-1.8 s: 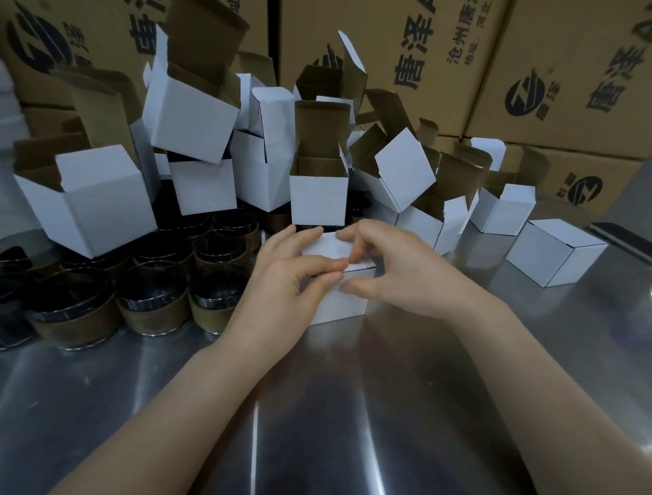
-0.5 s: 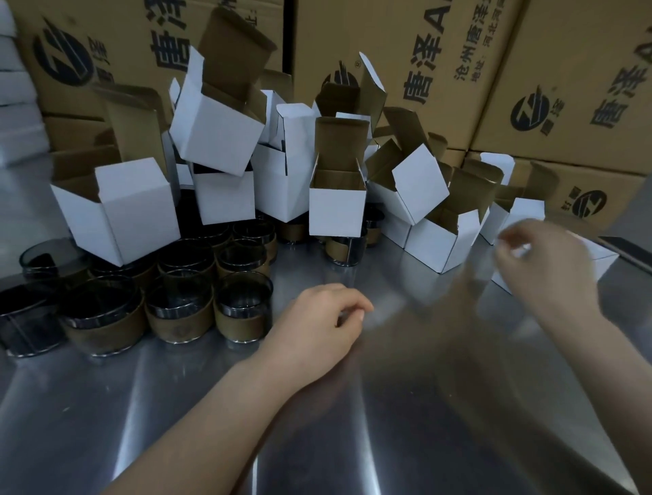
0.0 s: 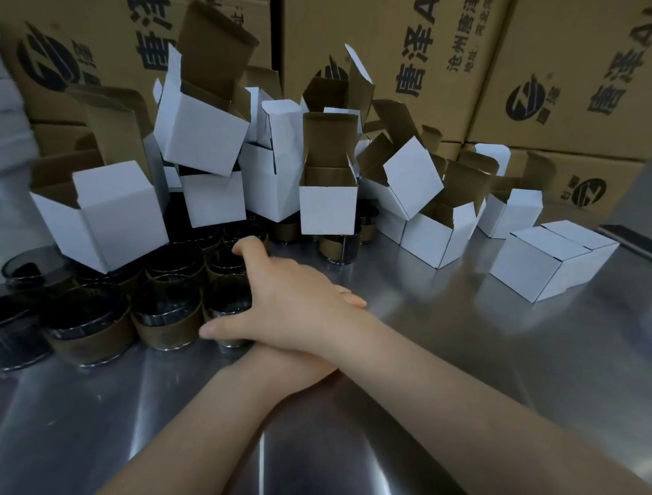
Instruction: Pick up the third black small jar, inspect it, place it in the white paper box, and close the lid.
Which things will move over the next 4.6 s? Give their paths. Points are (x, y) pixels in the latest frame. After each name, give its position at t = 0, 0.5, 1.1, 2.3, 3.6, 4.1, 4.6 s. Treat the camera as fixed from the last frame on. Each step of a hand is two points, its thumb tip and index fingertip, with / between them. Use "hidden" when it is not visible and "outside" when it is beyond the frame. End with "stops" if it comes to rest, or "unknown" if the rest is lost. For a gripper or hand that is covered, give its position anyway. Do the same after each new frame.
black glass jar with brown sleeve: (230, 311) (318, 228) (338, 252) (327, 248) (339, 258) (339, 257) (319, 240)
right hand: (199, 327)/(234, 258) (312, 235)/(349, 179) (324, 262)/(368, 202) (316, 286)/(333, 227) (318, 275)/(350, 209) (311, 286)/(348, 200) (349, 265)/(361, 196)

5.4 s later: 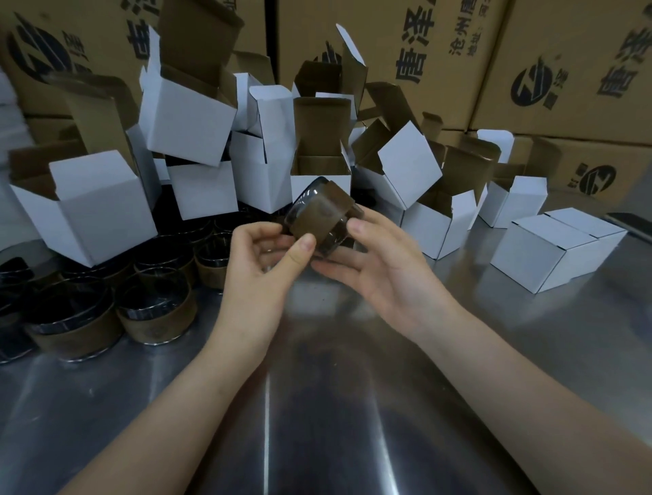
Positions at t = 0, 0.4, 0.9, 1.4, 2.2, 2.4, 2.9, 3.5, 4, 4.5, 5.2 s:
black glass jar with brown sleeve: (322, 216) (328, 216) (301, 232) (302, 225) (306, 234) (311, 241) (313, 254) (319, 237) (302, 206) (318, 277) (310, 210)
white paper box: (321, 175) (321, 175) (321, 175) (321, 175) (321, 175) (321, 175) (321, 175) (321, 175) (321, 161) (278, 208) (296, 296)
left hand: (310, 240)/(291, 225) (307, 243)/(305, 229) (299, 231)/(317, 224) (280, 225)/(310, 217) (281, 215)/(332, 224) (276, 215)/(341, 237) (339, 268)/(307, 218) (289, 231)/(268, 199) (235, 225)/(255, 210) (263, 203)/(290, 180) (288, 242)/(311, 224)
right hand: (341, 225)/(326, 209) (323, 261)/(348, 200) (327, 254)/(327, 204) (335, 234)/(314, 220) (326, 251)/(322, 207) (320, 262)/(327, 197) (317, 280)/(315, 225) (298, 267)/(316, 218) (287, 232)/(305, 186) (322, 319)/(298, 244) (305, 246)/(301, 174)

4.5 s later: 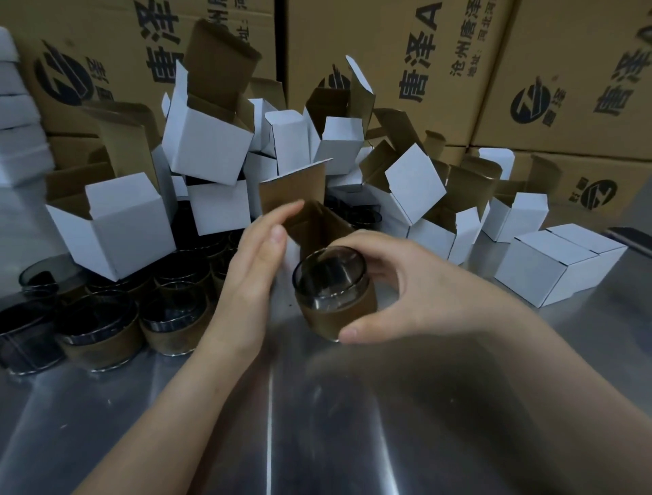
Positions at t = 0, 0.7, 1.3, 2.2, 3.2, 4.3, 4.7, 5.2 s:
black glass jar with brown sleeve: (334, 293) (327, 231) (318, 250) (335, 289) (334, 289) (321, 289) hidden hidden
white paper box: (311, 237) (318, 310) (322, 312) (331, 312) (330, 312) (320, 309) (323, 309) (327, 306)
left hand: (283, 224)/(305, 201) (302, 259)/(324, 242) (290, 269)/(315, 233) (306, 254)/(307, 221) (303, 255)/(308, 220) (314, 283)/(316, 251) (319, 281)/(327, 265) (322, 286)/(332, 271)
right hand: (337, 332)/(314, 261) (321, 263)/(316, 196) (316, 289)/(309, 218) (317, 290)/(334, 264) (306, 293)/(320, 273) (340, 257)/(332, 238) (336, 281)/(334, 264) (340, 276)/(338, 267)

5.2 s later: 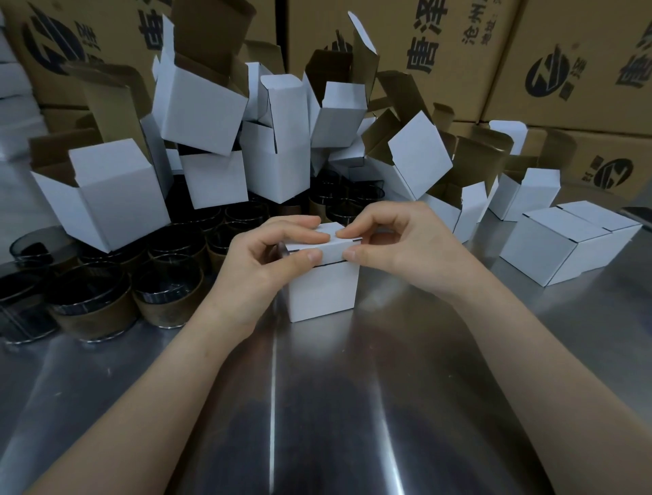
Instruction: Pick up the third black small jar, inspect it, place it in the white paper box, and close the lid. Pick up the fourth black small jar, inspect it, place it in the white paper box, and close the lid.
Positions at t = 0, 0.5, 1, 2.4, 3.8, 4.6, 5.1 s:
white paper box: (321, 277) (323, 275) (321, 274) (516, 253) (536, 237) stops
black glass jar with brown sleeve: hidden hidden hidden (342, 220) (344, 219) (325, 232) (322, 236)
left hand: (319, 259)/(328, 243) (324, 256)/(333, 254) (321, 265)/(326, 217) (318, 267)/(335, 267) (316, 269)/(333, 270) (333, 259)/(298, 210) (330, 270)/(308, 217)
right hand: (338, 249)/(335, 239) (347, 254)/(338, 249) (339, 255)/(335, 260) (499, 240)/(529, 222) (323, 223)/(365, 195) (334, 248)/(331, 216) (328, 273)/(326, 210)

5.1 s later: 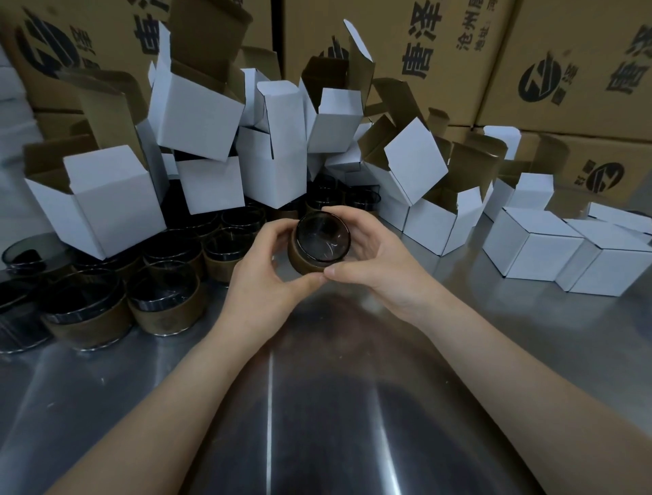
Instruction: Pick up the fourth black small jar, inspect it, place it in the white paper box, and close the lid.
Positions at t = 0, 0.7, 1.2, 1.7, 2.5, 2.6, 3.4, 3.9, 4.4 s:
black glass jar with brown sleeve: (319, 243) (315, 242) (329, 248) (324, 259) (316, 228) (316, 230) (319, 233) (339, 221) (305, 211)
left hand: (327, 276)/(305, 223) (323, 279)/(298, 225) (353, 288)/(303, 217) (330, 289)/(318, 225) (331, 266)/(302, 207) (331, 268)/(298, 207) (335, 258)/(312, 218) (327, 259)/(318, 224) (330, 246)/(289, 193)
right hand: (325, 279)/(323, 216) (322, 277)/(317, 212) (320, 266)/(333, 201) (303, 278)/(324, 195) (330, 261)/(327, 200) (329, 261)/(326, 198) (323, 264)/(330, 215) (327, 237)/(348, 212) (343, 231)/(336, 213)

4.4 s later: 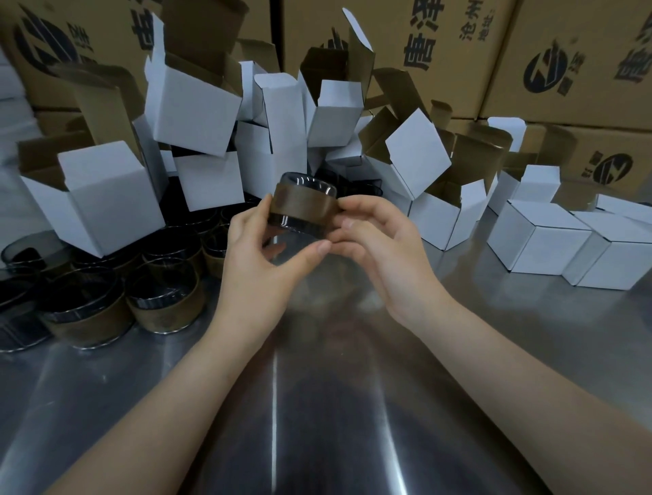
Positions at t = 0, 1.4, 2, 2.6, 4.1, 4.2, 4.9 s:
black glass jar with brown sleeve: (304, 205) (326, 220) (317, 221) (309, 234) (376, 235) (372, 245) (354, 211)
white paper box: (406, 155) (406, 155) (406, 155) (406, 155) (352, 216) (339, 228) (341, 269)
left hand: (331, 241)/(288, 187) (315, 240)/(306, 217) (320, 240)/(298, 209) (339, 261)/(299, 194) (340, 276)/(299, 195) (346, 282)/(299, 193) (348, 280)/(309, 207)
right hand: (344, 225)/(336, 208) (349, 201)/(311, 214) (340, 213)/(308, 241) (318, 236)/(303, 227) (366, 259)/(360, 206) (371, 267)/(351, 216) (361, 230)/(348, 175)

